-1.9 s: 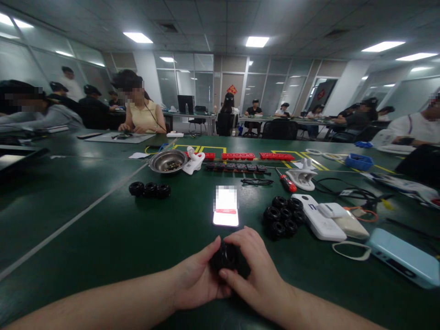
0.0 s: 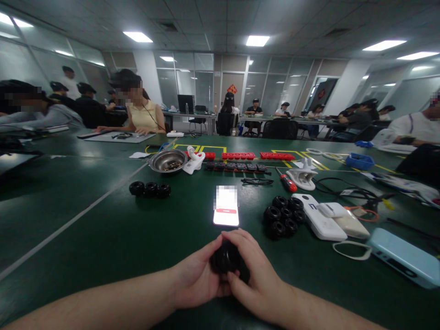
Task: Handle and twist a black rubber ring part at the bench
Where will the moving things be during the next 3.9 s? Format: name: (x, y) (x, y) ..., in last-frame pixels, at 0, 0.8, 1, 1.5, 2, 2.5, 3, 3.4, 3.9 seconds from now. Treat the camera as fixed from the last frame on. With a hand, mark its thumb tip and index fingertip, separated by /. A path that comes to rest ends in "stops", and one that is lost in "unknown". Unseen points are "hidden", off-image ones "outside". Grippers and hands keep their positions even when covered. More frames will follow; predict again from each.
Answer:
right hand: (235, 274)/(223, 238) (234, 268)/(225, 239) (223, 278)/(225, 236) (223, 277)/(223, 239) (224, 273)/(224, 245) (225, 269)/(225, 250) (233, 273)/(223, 247) (227, 269)/(225, 250) (228, 270)/(221, 245)

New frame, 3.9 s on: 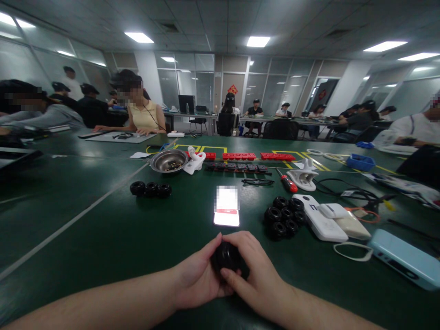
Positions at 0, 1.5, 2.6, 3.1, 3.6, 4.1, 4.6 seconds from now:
black rubber ring assembly: (227, 258) (229, 255) (226, 247) (224, 245) (224, 245) (223, 239) (220, 238)
left hand: (221, 234)/(240, 250) (222, 238)/(238, 254) (234, 254)/(230, 238) (226, 242)/(229, 238) (228, 245)/(229, 238) (227, 241)/(225, 230) (226, 238)/(225, 229)
right hand: (229, 271)/(222, 245) (235, 268)/(228, 235) (232, 257)/(232, 229) (231, 264)/(232, 230) (229, 263)/(231, 229) (231, 254)/(233, 225) (233, 250)/(232, 224)

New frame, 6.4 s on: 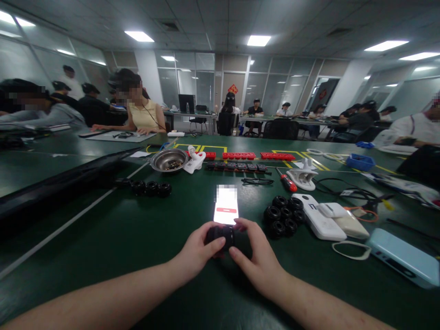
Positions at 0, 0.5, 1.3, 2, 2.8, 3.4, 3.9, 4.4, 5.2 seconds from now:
right hand: (234, 247)/(235, 224) (232, 242)/(231, 231) (232, 249)/(232, 226) (232, 246)/(229, 229) (231, 248)/(233, 224) (232, 245)/(226, 232) (231, 248)/(227, 228) (232, 249)/(229, 227) (233, 247)/(230, 231)

